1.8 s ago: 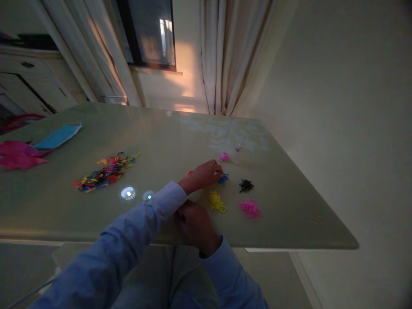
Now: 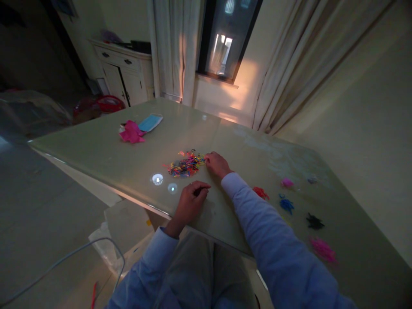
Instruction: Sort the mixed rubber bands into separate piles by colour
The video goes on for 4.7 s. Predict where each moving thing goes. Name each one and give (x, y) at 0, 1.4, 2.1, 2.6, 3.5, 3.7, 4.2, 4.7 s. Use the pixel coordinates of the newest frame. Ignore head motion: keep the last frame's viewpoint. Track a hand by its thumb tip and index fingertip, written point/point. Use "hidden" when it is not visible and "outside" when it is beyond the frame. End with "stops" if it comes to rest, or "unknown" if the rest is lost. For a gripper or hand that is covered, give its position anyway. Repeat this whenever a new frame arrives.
blue rubber band: hidden (252, 200) (293, 217) (292, 202) hidden hidden hidden hidden
left hand: (206, 189)/(211, 188) (207, 189)/(207, 187) (206, 189)/(205, 186) (207, 189)/(205, 186) (207, 189)/(207, 188) (205, 188)/(206, 185) (182, 175)/(186, 171) (188, 174)/(190, 174)
right hand: (207, 160)/(204, 161) (258, 206)/(252, 201) (298, 225)/(293, 219) (296, 204)/(290, 202) (248, 224)/(242, 221) (250, 220)/(245, 219) stops

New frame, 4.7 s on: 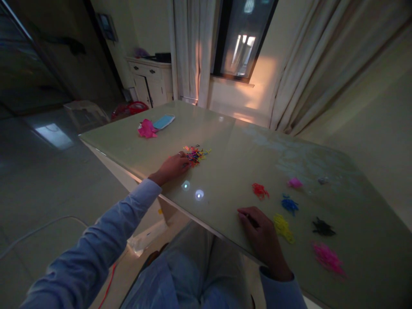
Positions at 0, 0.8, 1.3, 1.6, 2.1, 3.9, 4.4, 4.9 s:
black rubber band: hidden hidden hidden hidden (208, 163) (335, 247) hidden hidden
left hand: (189, 166)/(191, 166) (207, 163)/(205, 165) (191, 157)/(190, 158) (190, 157)/(189, 155) (209, 167)/(208, 162) (325, 247)/(333, 253) (310, 232)/(316, 237) (313, 225)/(317, 228)

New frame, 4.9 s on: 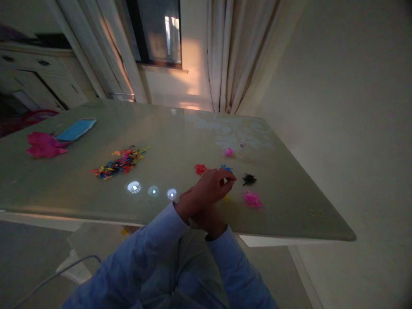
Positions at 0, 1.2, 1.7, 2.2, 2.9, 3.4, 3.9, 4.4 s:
red rubber band: hidden (135, 164) (139, 162) (142, 166) (206, 171) (206, 168) hidden hidden
left hand: (232, 182)/(236, 183) (140, 188)/(147, 186) (140, 188)/(147, 186) (137, 188)/(145, 186) (138, 187)/(144, 185) (138, 186)/(144, 185) (138, 187)/(144, 185) (126, 176)/(131, 173)
right hand: (185, 201)/(177, 193) (137, 165)/(136, 166) (139, 163)/(138, 164) (145, 169)/(145, 170) (208, 172)/(209, 174) (208, 167)/(210, 170) (192, 185)/(192, 187) (179, 200)/(178, 203)

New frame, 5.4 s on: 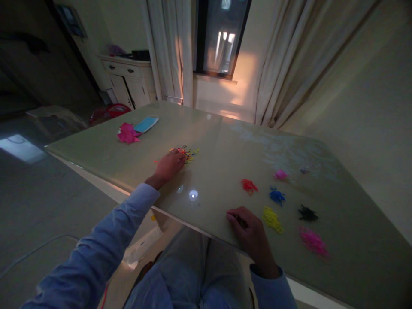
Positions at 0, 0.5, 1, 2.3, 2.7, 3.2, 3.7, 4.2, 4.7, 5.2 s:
black rubber band: hidden (210, 168) (289, 190) (306, 204) hidden hidden hidden hidden hidden hidden
yellow rubber band: hidden hidden hidden hidden hidden hidden (195, 156) (195, 157) (202, 168) (245, 199)
left hand: (186, 159)/(186, 161) (208, 164)/(207, 169) (292, 187)/(286, 192) (300, 200)/(302, 205) (252, 187)/(257, 188) (194, 181)/(199, 181) (193, 182)/(198, 184) (192, 181)/(196, 182) stops
right hand: (230, 215)/(228, 218) (230, 216)/(227, 218) (229, 217)/(226, 219) (225, 219)/(222, 214) (230, 217)/(226, 218) (217, 190)/(215, 189) (197, 159)/(193, 157) (196, 157)/(194, 160) (202, 169)/(202, 175) (245, 204)/(246, 208)

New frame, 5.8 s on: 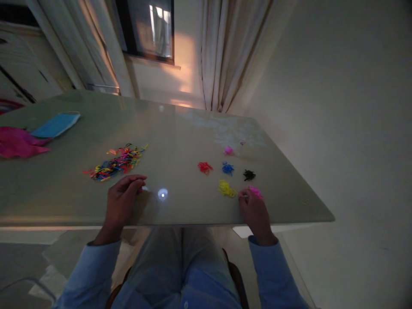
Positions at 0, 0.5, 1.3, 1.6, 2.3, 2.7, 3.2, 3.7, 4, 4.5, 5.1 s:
blue rubber band: hidden hidden hidden hidden hidden (126, 152) (164, 157) (231, 163) (231, 164) hidden hidden
left hand: (143, 180)/(145, 179) (143, 179)/(145, 178) (137, 176)/(142, 175) (127, 165)/(133, 162) (130, 159)/(133, 163) (126, 148)/(128, 154) (168, 155)/(167, 159) (229, 163)/(231, 163) (229, 163)/(232, 163) (226, 154)/(226, 156) (152, 181)/(158, 179)
right hand: (241, 194)/(237, 196) (238, 194)/(235, 194) (190, 197)/(186, 199) (189, 201)/(186, 202) (189, 202)/(186, 203) (190, 202)/(186, 203) (190, 203)/(185, 203) (188, 206)/(184, 209) (187, 209)/(183, 211) (186, 209)/(185, 213) (189, 199)/(185, 202)

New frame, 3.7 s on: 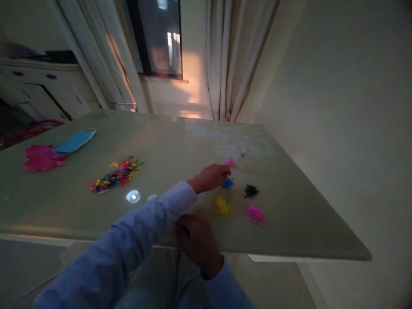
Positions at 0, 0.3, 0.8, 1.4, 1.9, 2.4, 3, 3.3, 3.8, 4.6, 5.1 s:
blue rubber band: hidden hidden hidden hidden hidden hidden (142, 163) (143, 175) (181, 193) (232, 182) hidden
left hand: (226, 177)/(229, 178) (229, 177)/(232, 176) (222, 167)/(223, 169) (143, 196)/(151, 193) (131, 195)/(138, 192) (130, 194)/(137, 192) (129, 195)/(135, 191) (127, 194)/(134, 191) (129, 194)/(135, 190) stops
right hand: (177, 226)/(172, 229) (175, 229)/(172, 231) (175, 228)/(173, 233) (177, 218)/(175, 220) (144, 170)/(141, 165) (142, 161)/(144, 163) (143, 164)/(145, 169) (140, 174)/(146, 173) (182, 197)/(185, 192) (235, 182)/(232, 182) (229, 183)/(227, 183)

